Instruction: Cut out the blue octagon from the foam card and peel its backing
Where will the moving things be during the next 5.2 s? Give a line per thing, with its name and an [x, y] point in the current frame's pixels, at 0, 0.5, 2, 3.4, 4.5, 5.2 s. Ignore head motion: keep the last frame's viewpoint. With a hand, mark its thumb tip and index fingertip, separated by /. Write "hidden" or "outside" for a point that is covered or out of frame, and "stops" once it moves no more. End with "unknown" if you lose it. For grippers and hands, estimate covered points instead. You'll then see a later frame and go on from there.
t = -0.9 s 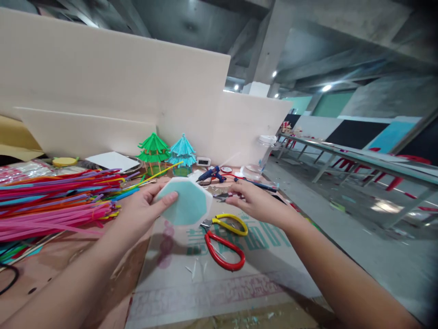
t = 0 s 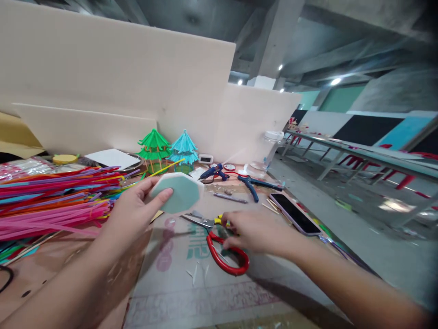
blue octagon foam card: [177, 194] [179, 195] [187, 199] [187, 201] stops
red and yellow handled scissors: [218, 236] [218, 234] hidden [264, 200] stops
left hand: [174, 189]/[172, 182] [175, 190]/[173, 183] [179, 198]/[181, 189] [178, 203]/[183, 193] stops
right hand: [225, 243]/[226, 227] [231, 240]/[219, 222] [213, 188]/[202, 179] [209, 194]/[195, 182] [208, 196]/[196, 186] [211, 193]/[198, 182]

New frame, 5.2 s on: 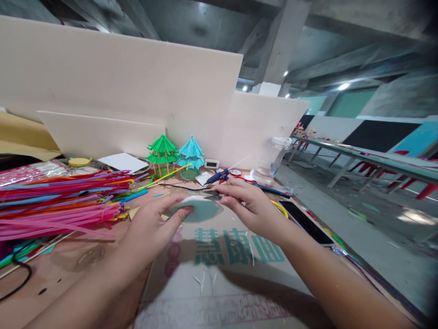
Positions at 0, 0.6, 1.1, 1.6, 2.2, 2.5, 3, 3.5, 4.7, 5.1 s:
small metal blade: [209, 195] [207, 201] [207, 200] [209, 201] [208, 203] [215, 190] [212, 195] [210, 198] [213, 193] [209, 197]
left hand: [190, 208]/[194, 199] [193, 213]/[199, 205] [191, 213]/[200, 204] [191, 213]/[200, 204] [192, 215]/[202, 204] [189, 204]/[192, 194] [188, 206]/[190, 198] [189, 209]/[194, 201] [189, 207]/[191, 198] [194, 209]/[196, 203]
right hand: [220, 199]/[207, 188] [215, 205]/[205, 196] [215, 206]/[204, 197] [215, 205]/[204, 196] [212, 208]/[202, 201] [223, 193]/[213, 186] [221, 198]/[209, 188] [218, 201]/[206, 191] [222, 196]/[212, 188] [218, 204]/[207, 192]

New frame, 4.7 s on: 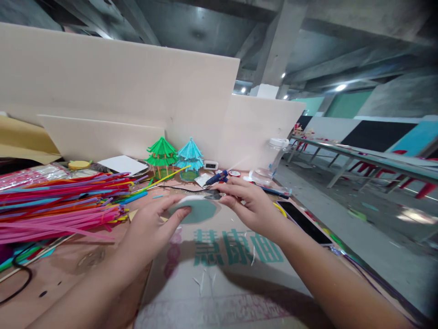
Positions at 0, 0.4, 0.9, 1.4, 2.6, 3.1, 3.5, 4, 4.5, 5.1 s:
small metal blade: [211, 194] [207, 198] [206, 200] [206, 201] [205, 201] [203, 203] [217, 188] [212, 196] [212, 193] [207, 197]
left hand: [188, 208]/[189, 199] [193, 210]/[194, 204] [192, 213]/[197, 205] [192, 213]/[197, 206] [190, 213]/[198, 205] [189, 213]/[198, 205] [187, 206]/[191, 198] [186, 208]/[190, 200] [188, 208]/[191, 200] [190, 210]/[194, 202]
right hand: [220, 197]/[210, 189] [216, 205]/[205, 193] [215, 204]/[205, 196] [214, 203]/[203, 197] [213, 206]/[203, 197] [209, 204]/[200, 199] [222, 191]/[213, 185] [219, 199]/[210, 190] [219, 196]/[209, 190] [216, 202]/[206, 191]

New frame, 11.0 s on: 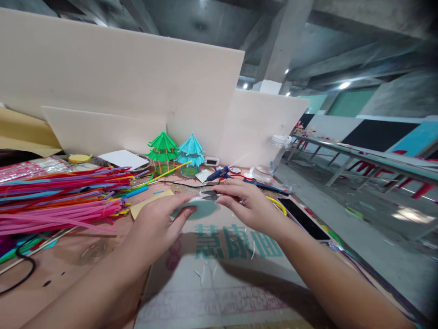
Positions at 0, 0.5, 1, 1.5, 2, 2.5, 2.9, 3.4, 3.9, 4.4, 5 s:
small metal blade: [209, 195] [207, 198] [216, 187] [209, 195] [210, 194] [205, 198] [208, 196] [207, 197] [208, 194] [204, 198] [217, 188]
right hand: [218, 198]/[206, 189] [213, 202]/[202, 194] [223, 190]/[214, 183] [218, 198]/[207, 187] [217, 198]/[207, 188] [213, 203]/[204, 194] [216, 201]/[206, 192] [216, 199]/[206, 192] [214, 199]/[205, 186] [212, 202]/[202, 194] [223, 189]/[214, 181]

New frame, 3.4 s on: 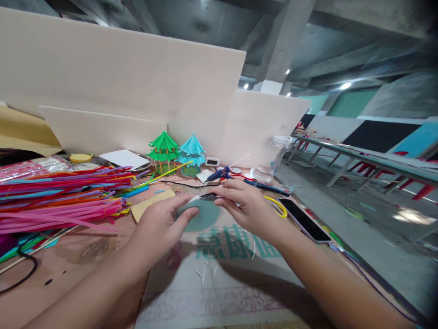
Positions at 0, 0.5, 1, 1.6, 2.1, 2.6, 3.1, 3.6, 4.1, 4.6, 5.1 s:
blue octagon foam card: [200, 213] [197, 208] [199, 210] [197, 206] [196, 202] [198, 205] stops
small metal blade: [208, 196] [209, 194] [205, 198] [218, 188] [214, 190] [213, 193] [212, 194] [212, 192] [211, 193] stops
right hand: [217, 199]/[207, 192] [216, 199]/[206, 186] [213, 202]/[203, 194] [224, 189]/[215, 181] [223, 194]/[211, 186] [221, 195]/[209, 185] [220, 198]/[209, 188] [220, 195]/[209, 186] [220, 197]/[209, 187] [217, 199]/[207, 192] [217, 199]/[208, 192]

